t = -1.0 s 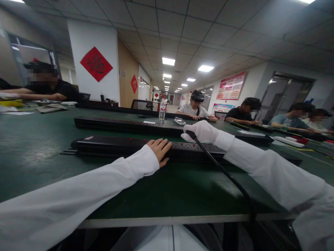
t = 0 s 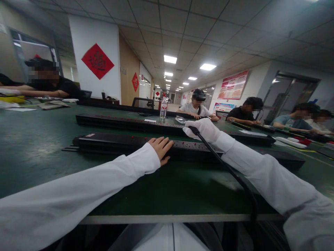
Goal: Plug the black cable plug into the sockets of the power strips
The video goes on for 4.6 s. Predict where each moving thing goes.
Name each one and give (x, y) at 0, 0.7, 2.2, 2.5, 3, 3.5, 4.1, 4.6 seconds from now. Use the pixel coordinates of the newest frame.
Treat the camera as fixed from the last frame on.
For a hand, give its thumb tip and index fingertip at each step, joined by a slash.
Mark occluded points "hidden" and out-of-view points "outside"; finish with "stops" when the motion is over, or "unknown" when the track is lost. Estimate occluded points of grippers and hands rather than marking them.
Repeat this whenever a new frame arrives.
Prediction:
black cable plug: (194, 130) (189, 140) (189, 142) (189, 142) (191, 140) stops
right hand: (186, 128)/(189, 130) (181, 139)/(186, 141) (182, 141)/(186, 141) (184, 142)/(187, 138) (187, 138)/(186, 139) (186, 137)/(186, 138) (188, 139)/(185, 140) (188, 141)/(185, 141)

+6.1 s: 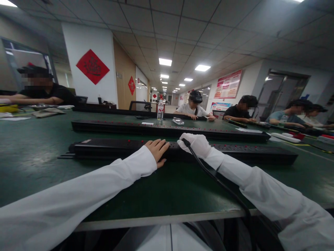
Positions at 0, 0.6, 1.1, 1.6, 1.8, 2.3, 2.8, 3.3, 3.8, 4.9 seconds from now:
black cable plug: (186, 143) (187, 142) (201, 143) (200, 143) (200, 142) (200, 143) (201, 144) (197, 146) (197, 145) (188, 127)
long black power strip: (177, 151) (177, 151) (192, 151) (191, 152) (193, 150) (191, 151) stops
right hand: (181, 141)/(182, 140) (179, 142)/(185, 142) (194, 142)/(199, 143) (193, 141)/(197, 143) (193, 140)/(197, 142) (193, 140)/(197, 142) (194, 141)/(198, 143) (190, 142)/(194, 144) (189, 142)/(194, 143) (179, 125)/(182, 129)

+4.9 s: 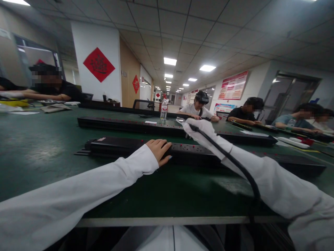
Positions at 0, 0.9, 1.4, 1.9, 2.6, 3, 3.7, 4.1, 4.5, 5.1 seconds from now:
black cable plug: (194, 128) (187, 143) (187, 143) (188, 144) (187, 144) (187, 144) (187, 144) (189, 144) (192, 143) (205, 144)
long black power strip: (195, 154) (194, 154) (194, 154) (194, 154) (194, 155) (194, 155) (194, 155) (195, 155) (198, 156) (211, 155)
right hand: (184, 125)/(187, 130) (181, 138)/(186, 139) (179, 141)/(185, 142) (179, 142)/(185, 141) (180, 142)/(185, 141) (180, 142)/(185, 141) (180, 142)/(186, 141) (181, 142)/(188, 143) (184, 142)/(191, 143) (198, 141)/(199, 144)

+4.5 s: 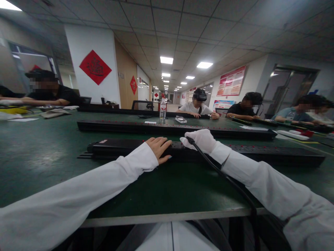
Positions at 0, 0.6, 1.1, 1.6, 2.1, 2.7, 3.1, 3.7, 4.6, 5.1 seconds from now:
black cable plug: (190, 140) (204, 141) (210, 129) (188, 137) (189, 132) (188, 138) (191, 128) (189, 139) (188, 140) (191, 141)
long black power strip: (197, 152) (209, 151) stops
right hand: (183, 139)/(190, 140) (196, 138)/(198, 141) (200, 127)/(203, 131) (184, 129)/(187, 133) (183, 128)/(188, 129) (183, 135)/(185, 135) (185, 126)/(189, 126) (181, 137)/(186, 138) (181, 140)/(186, 138) (185, 139)/(190, 140)

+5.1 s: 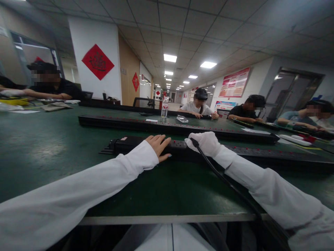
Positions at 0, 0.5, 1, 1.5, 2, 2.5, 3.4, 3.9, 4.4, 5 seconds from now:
black cable plug: (195, 142) (202, 143) stops
long black power strip: (216, 153) (221, 154) (225, 154) stops
right hand: (188, 140)/(193, 141) (194, 140)/(201, 142) (198, 140)/(204, 143) (197, 140)/(199, 143) (197, 141)/(200, 143) (196, 141)/(199, 143) (195, 145)/(198, 142) (196, 144)/(196, 142) (196, 142)/(197, 142) (196, 141)/(199, 142)

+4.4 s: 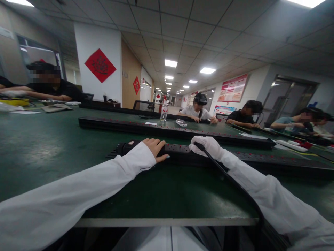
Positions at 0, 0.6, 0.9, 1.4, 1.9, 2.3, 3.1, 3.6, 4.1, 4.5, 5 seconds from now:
black cable plug: (199, 146) (200, 147) (200, 146) (200, 148) (201, 147) (204, 117) (186, 146) stops
right hand: (193, 147)/(194, 146) (193, 146)/(196, 146) (193, 146)/(196, 146) (193, 145)/(196, 146) (195, 142)/(197, 145) (194, 115)/(195, 118) (179, 146)/(183, 144) stops

